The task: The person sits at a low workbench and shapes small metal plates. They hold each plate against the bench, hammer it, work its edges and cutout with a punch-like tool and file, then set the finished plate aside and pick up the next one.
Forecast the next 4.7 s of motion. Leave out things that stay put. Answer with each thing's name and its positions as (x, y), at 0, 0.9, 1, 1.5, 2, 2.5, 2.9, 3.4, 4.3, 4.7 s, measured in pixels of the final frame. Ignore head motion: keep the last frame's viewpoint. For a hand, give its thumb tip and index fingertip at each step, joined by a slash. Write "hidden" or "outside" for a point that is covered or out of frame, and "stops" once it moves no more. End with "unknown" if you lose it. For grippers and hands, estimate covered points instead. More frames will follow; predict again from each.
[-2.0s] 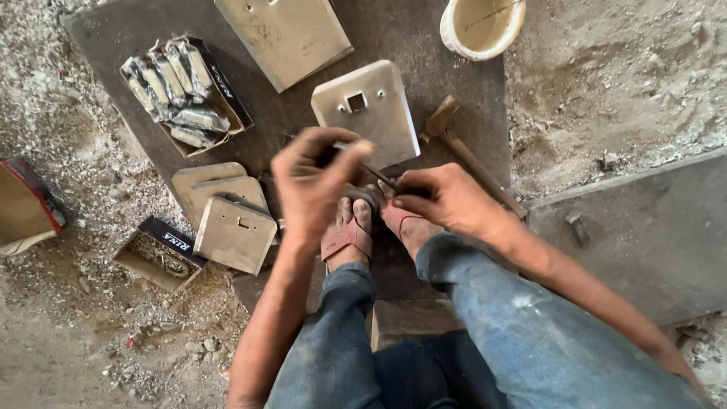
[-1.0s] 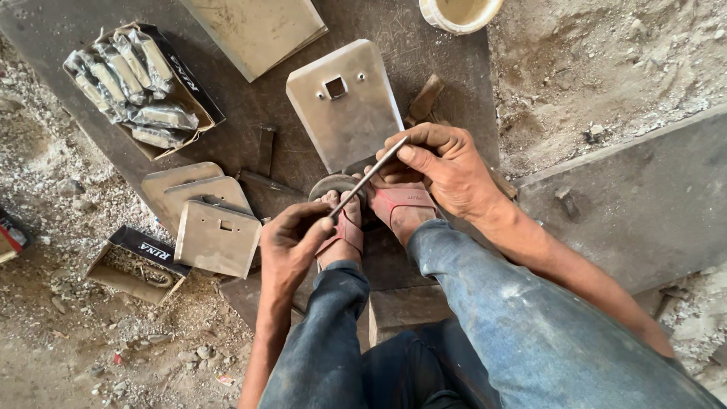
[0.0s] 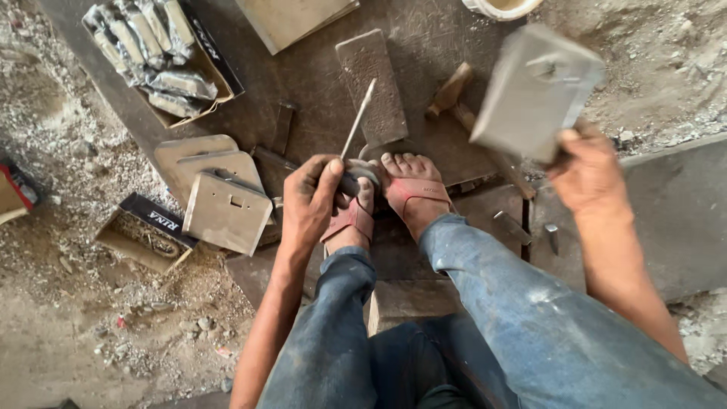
thin metal rod tool: (353, 131) (330, 99) (327, 98) (327, 95) (324, 94) (323, 96) (323, 92) (323, 91) (319, 90) (320, 85)
metal plate with square cutout: (536, 93) (565, 78) stops
wooden-handled hammer: (468, 119) (468, 121) (459, 106) (425, 85) (419, 72) (406, 75) (410, 70) (407, 69) (404, 67) (411, 66)
left hand: (338, 162)/(347, 165) (319, 123)/(314, 123) (315, 120)/(311, 120) (317, 117)/(312, 123) (313, 114)/(303, 121) (314, 115)/(301, 117) (315, 114)/(302, 118) (312, 113)/(304, 118) (308, 108)/(294, 128) (306, 100)/(295, 121)
right hand: (565, 132)/(558, 115) (479, 155)/(492, 158) (477, 151)/(476, 161) (438, 114)/(456, 115) (434, 103)/(460, 114) (435, 105)/(461, 114) (429, 103)/(457, 113) (427, 102)/(457, 114) stops

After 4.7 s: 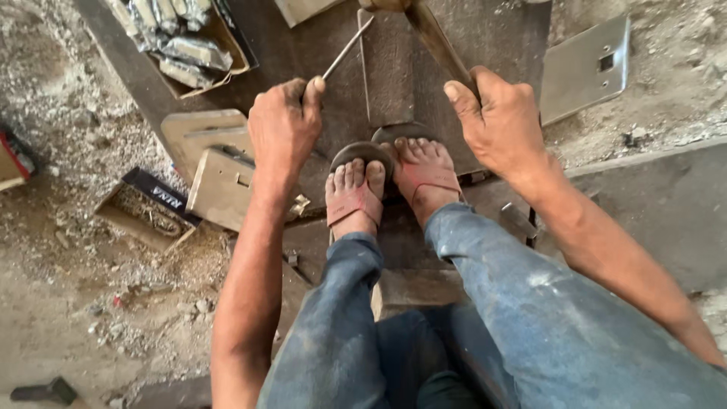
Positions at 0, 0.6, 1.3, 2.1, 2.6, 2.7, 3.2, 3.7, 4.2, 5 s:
thin metal rod tool: (335, 64) (329, 61) (329, 57) (330, 64) (340, 79) (341, 89) (344, 108) (346, 131) (281, 130) outside
metal plate with square cutout: (584, 69) (584, 69) (584, 69) (584, 69) (584, 69) (584, 69) (584, 69) (593, 73) (461, 101) (489, 97)
wooden-handled hammer: (437, 43) (431, 47) (443, 43) (441, 47) (485, 135) stops
left hand: (321, 79)/(307, 101) (315, 67)/(298, 96) (318, 70)/(294, 96) (326, 84)/(298, 95) (346, 118)/(328, 83) (352, 130)/(338, 87) (355, 144)/(355, 125) (358, 157)/(360, 132) (302, 119)/(301, 120) (390, 14)/outside
right hand: (446, 82)/(476, 96) (448, 80)/(474, 94) (445, 77)/(476, 95) (459, 88)/(488, 104) (569, 106)/(596, 96) (571, 87)/(592, 91) (544, 92)/(616, 101) (581, 101)/(640, 61) (500, 119)/(499, 78) (498, 94)/(496, 81)

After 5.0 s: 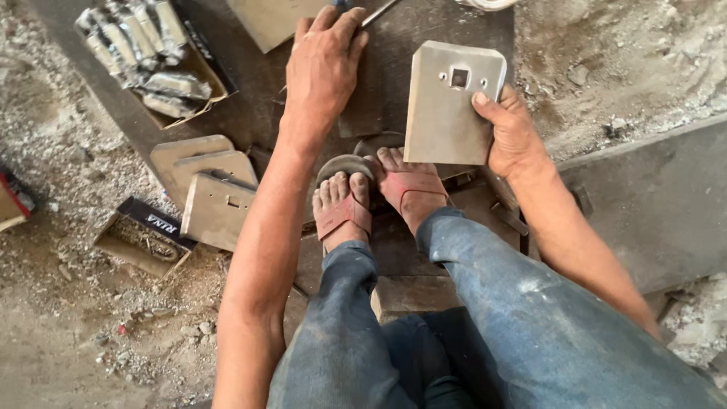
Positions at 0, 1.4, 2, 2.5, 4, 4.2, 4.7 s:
thin metal rod tool: (370, 18) (317, 101) (322, 143) (278, 112) hidden hidden hidden
metal plate with square cutout: (453, 105) (372, 138) (375, 147) (381, 128) (392, 133) (385, 108) (326, 103)
rectangular metal anvil block: (363, 91) (342, 53) stops
left hand: (360, 32)/(357, 5) (351, 121)/(310, 100) (337, 155)/(329, 155) (268, 104)/(275, 102) (389, 41)/(381, 31) (370, 82)/(366, 72) (400, 67)/(397, 66)
right hand: (474, 98)/(471, 86) (397, 66)/(389, 40) (396, 64)/(403, 60) (395, 133)/(394, 104) (384, 104)/(392, 92) (384, 95)/(393, 91) (377, 97)/(379, 85)

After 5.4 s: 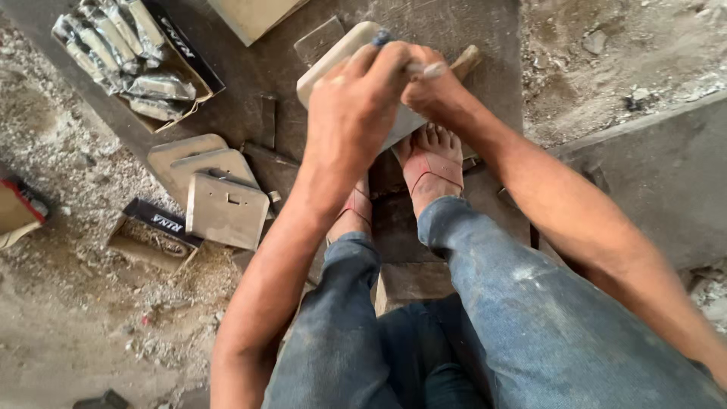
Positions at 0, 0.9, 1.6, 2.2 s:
thin metal rod tool: (416, 70) (303, 116) (266, 140) (309, 170)
metal plate with square cutout: (358, 80) (365, 90) (360, 99) (353, 109)
left hand: (409, 69)/(409, 55) (351, 98)/(354, 85) (271, 136)/(273, 125) (329, 143)/(320, 137)
right hand: (388, 74)/(380, 57) (374, 88)/(374, 74) (373, 92)/(385, 85) (363, 102)/(380, 88)

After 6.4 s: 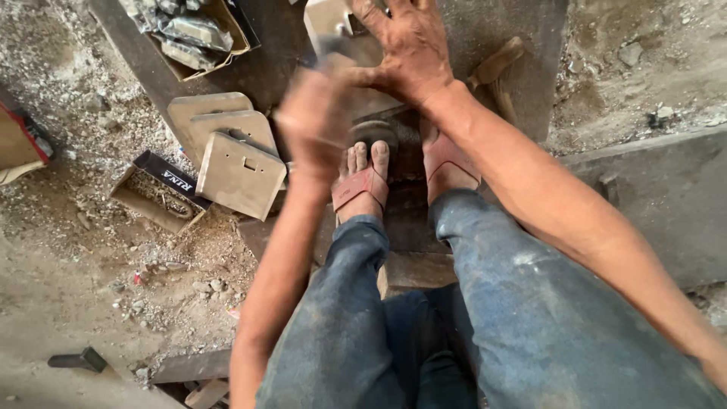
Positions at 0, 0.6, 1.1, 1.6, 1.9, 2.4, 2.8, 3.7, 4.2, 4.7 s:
thin metal rod tool: (312, 97) (347, 36) (345, 35) (323, 117) hidden hidden hidden hidden hidden hidden
metal plate with square cutout: hidden hidden (354, 47) (365, 55) (366, 55) (371, 49) (366, 45) (369, 48) (367, 45) (383, 43)
wooden-handled hammer: (501, 97) (501, 97) (501, 97) (501, 97) (501, 97) (511, 106) (460, 34) (435, 38) (434, 26) (425, 33)
left hand: (337, 73)/(340, 64) (368, 74)/(368, 55) (361, 65)/(360, 53) (323, 127)/(309, 135) (358, 56)/(337, 47) (357, 45)/(336, 60) (352, 38)/(336, 47) (354, 37)/(334, 49) (356, 36)/(332, 51) (373, 32)/(344, 57)

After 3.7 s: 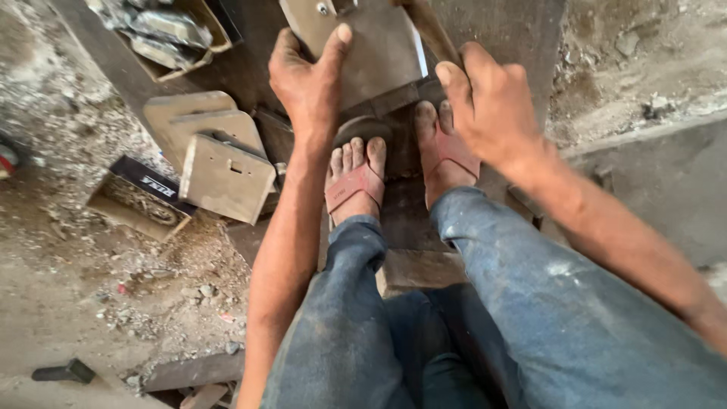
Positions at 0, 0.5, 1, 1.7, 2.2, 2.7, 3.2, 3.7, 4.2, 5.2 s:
metal plate with square cutout: (359, 41) (357, 37) (375, 35) (383, 43) (380, 43) (381, 34) (389, 36) (393, 40) (394, 36) (399, 41)
wooden-handled hammer: (434, 32) (432, 19) (423, 27) (430, 41) (435, 28) (431, 38) (417, 43) (428, 40) (429, 44) (456, 32)
left hand: (343, 29)/(322, 42) (345, 28)/(320, 44) (364, 24)/(333, 50) (370, 31)/(344, 56) (361, 46)/(350, 54) (355, 37)/(339, 56) (359, 33)/(336, 63) (364, 42)/(339, 67) (367, 36)/(342, 66) (369, 29)/(343, 69)
right hand: (440, 69)/(460, 70) (443, 57)/(467, 71) (437, 61)/(460, 74) (430, 64)/(456, 70) (441, 59)/(472, 72) (447, 68)/(471, 76) (438, 73)/(465, 83) (441, 69)/(471, 76) (445, 73)/(470, 82) (448, 58)/(463, 54)

